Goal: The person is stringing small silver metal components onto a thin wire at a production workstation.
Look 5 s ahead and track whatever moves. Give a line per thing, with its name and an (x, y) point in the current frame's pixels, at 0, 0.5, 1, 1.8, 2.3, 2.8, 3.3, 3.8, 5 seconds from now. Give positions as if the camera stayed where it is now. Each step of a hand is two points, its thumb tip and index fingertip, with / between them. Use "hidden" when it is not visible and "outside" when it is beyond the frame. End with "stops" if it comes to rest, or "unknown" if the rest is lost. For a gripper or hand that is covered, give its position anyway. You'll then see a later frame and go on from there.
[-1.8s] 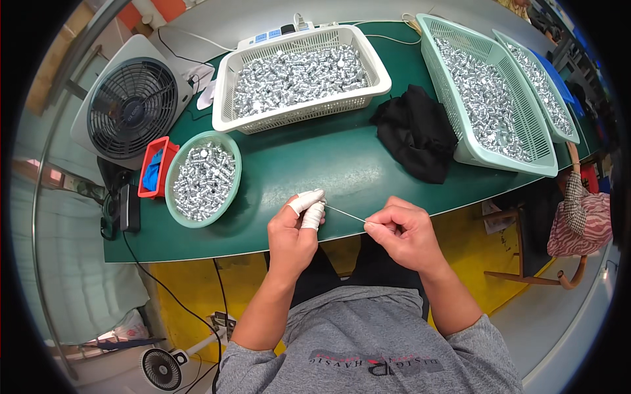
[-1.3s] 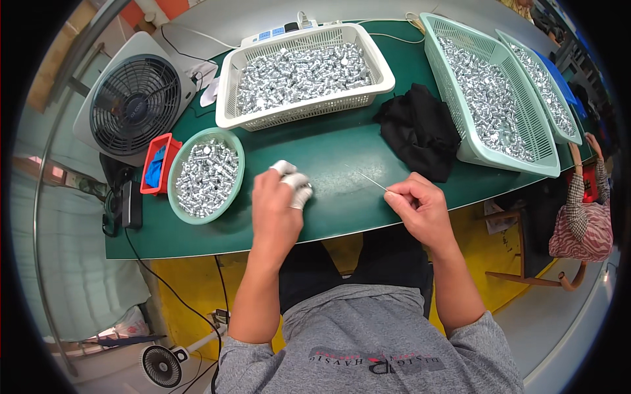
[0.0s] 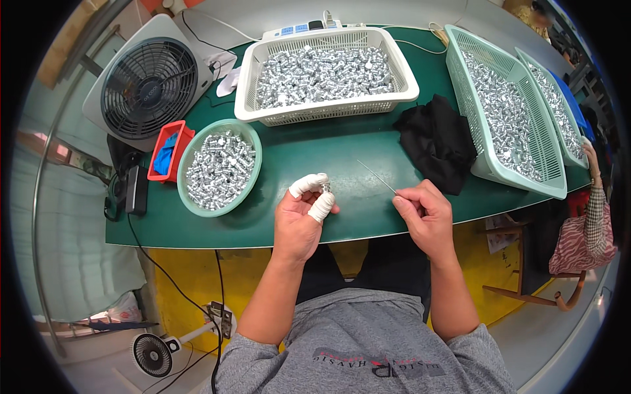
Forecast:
thin metal wire tool: (381, 179) (381, 180) (381, 181) (380, 181) (381, 176) (380, 178) (385, 194) (366, 207) hidden
small silver metal component: hidden hidden hidden hidden hidden hidden (321, 184) (324, 186) (331, 195)
left hand: (328, 199)/(322, 176) (321, 194)/(321, 176) (321, 195)/(324, 180) (257, 115)/(247, 97) (243, 159)/(244, 147) (244, 158)/(247, 151) (312, 190)/(317, 174) (314, 193)/(321, 175) (318, 198)/(331, 186)

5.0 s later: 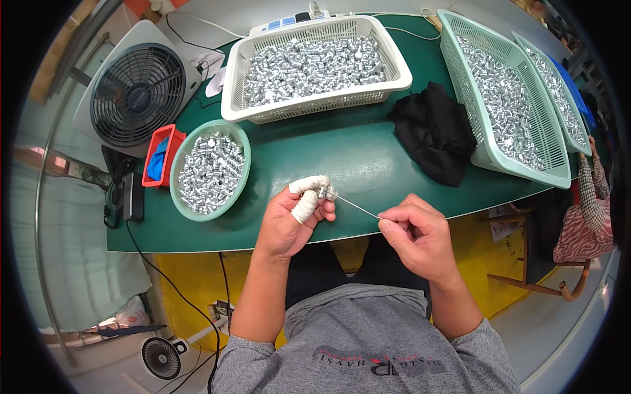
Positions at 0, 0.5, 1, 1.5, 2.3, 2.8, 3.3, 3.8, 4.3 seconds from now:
thin metal wire tool: hidden (365, 212) (361, 210) (360, 208) (352, 214) (363, 218) (362, 211) (358, 215) (368, 218)
small silver metal component: (324, 192) (342, 201) (341, 196) (319, 188) (323, 196) (339, 203) (316, 186) (321, 188) (339, 201)
left hand: (311, 195)/(324, 183) (332, 208)/(338, 199) (332, 204)/(337, 193) (302, 186)/(316, 178) (312, 195)/(326, 196) (327, 203)/(336, 201) (303, 188)/(318, 175) (306, 190)/(323, 177) (332, 207)/(337, 193)

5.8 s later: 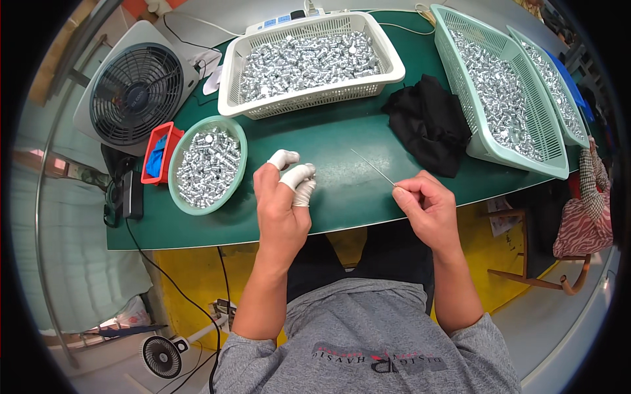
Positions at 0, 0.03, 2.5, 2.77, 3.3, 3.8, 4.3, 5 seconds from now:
thin metal wire tool: (377, 169) (377, 168) hidden (371, 166) (372, 164) (379, 172) (386, 181) (348, 201)
small silver metal component: hidden hidden hidden hidden hidden hidden (252, 158) (317, 179)
left hand: (309, 182)/(313, 173) (311, 183)/(315, 174) (305, 192)/(307, 174) (308, 178)/(309, 158) (210, 150)/(206, 135) (242, 163)/(242, 152) (246, 162)/(241, 149) (311, 190)/(310, 173)

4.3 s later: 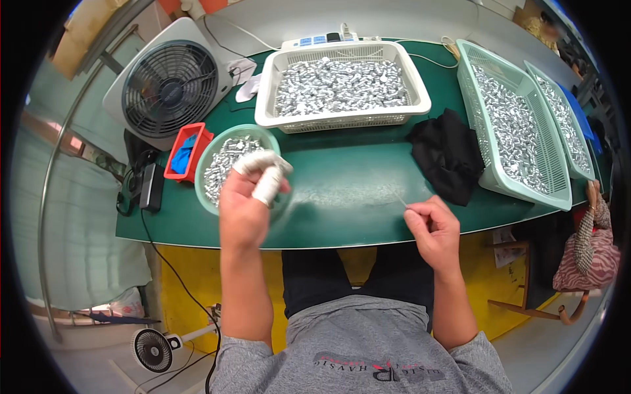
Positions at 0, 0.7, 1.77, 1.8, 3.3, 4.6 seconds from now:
thin metal wire tool: (403, 203) (367, 219) (375, 226) (376, 226) (367, 224) (379, 239)
small silver metal component: (282, 168) (340, 196) (352, 210) (352, 210) (335, 197) (361, 225)
left hand: (276, 172)/(272, 159) (333, 206)/(333, 190) (343, 213)/(346, 203) (344, 212)/(348, 204) (318, 188)/(344, 199) (353, 222)/(360, 221)
right hand: (410, 216)/(409, 213) (389, 241)/(388, 239) (394, 246)/(393, 243) (394, 246)/(393, 243) (382, 245)/(383, 243) (396, 250)/(395, 253)

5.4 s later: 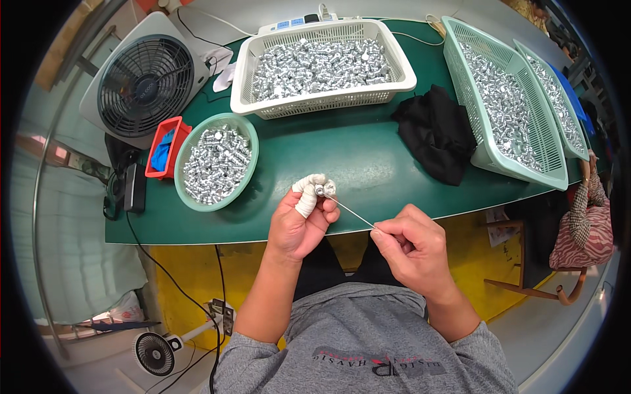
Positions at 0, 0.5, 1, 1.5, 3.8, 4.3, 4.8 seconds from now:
thin metal wire tool: (355, 214) (365, 214) (366, 214) (363, 211) (379, 167) stops
small silver metal component: (319, 189) (335, 202) (338, 201) (336, 198) (321, 178) stops
left hand: (310, 193)/(320, 179) (327, 204)/(332, 192) (326, 197)/(330, 188) (326, 198)/(330, 188) (322, 192)/(313, 169) (315, 189)/(313, 171) (315, 190)/(317, 172)
right hand: (378, 235)/(379, 233) (390, 230)/(392, 230) (385, 225)/(384, 227) (384, 225)/(384, 227) (400, 190)/(400, 186) stops

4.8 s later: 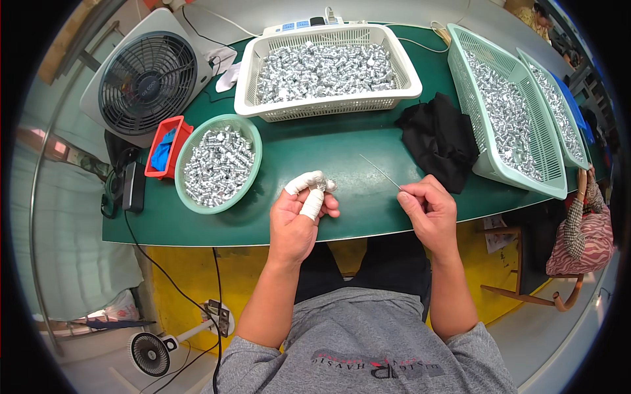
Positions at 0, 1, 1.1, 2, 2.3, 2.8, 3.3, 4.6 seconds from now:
thin metal wire tool: (383, 174) (390, 171) (386, 172) (382, 174) (382, 196) (357, 208) (361, 208) (373, 214)
small silver metal component: hidden hidden hidden (249, 154) (327, 179) (330, 183) (332, 186) (314, 180)
left hand: (318, 194)/(320, 176) (238, 114)/(224, 96) (205, 143)/(195, 130) (254, 166)/(255, 152) (318, 188)/(322, 173) (320, 190)/(325, 177) (321, 192)/(327, 181) (311, 185)/(315, 173)
right hand: (403, 197)/(402, 193) (409, 195)/(408, 191) (406, 195)/(406, 191) (403, 197)/(404, 193) (397, 216)/(396, 213) (379, 230)/(377, 227) (383, 228)/(382, 227) (390, 235)/(389, 233)

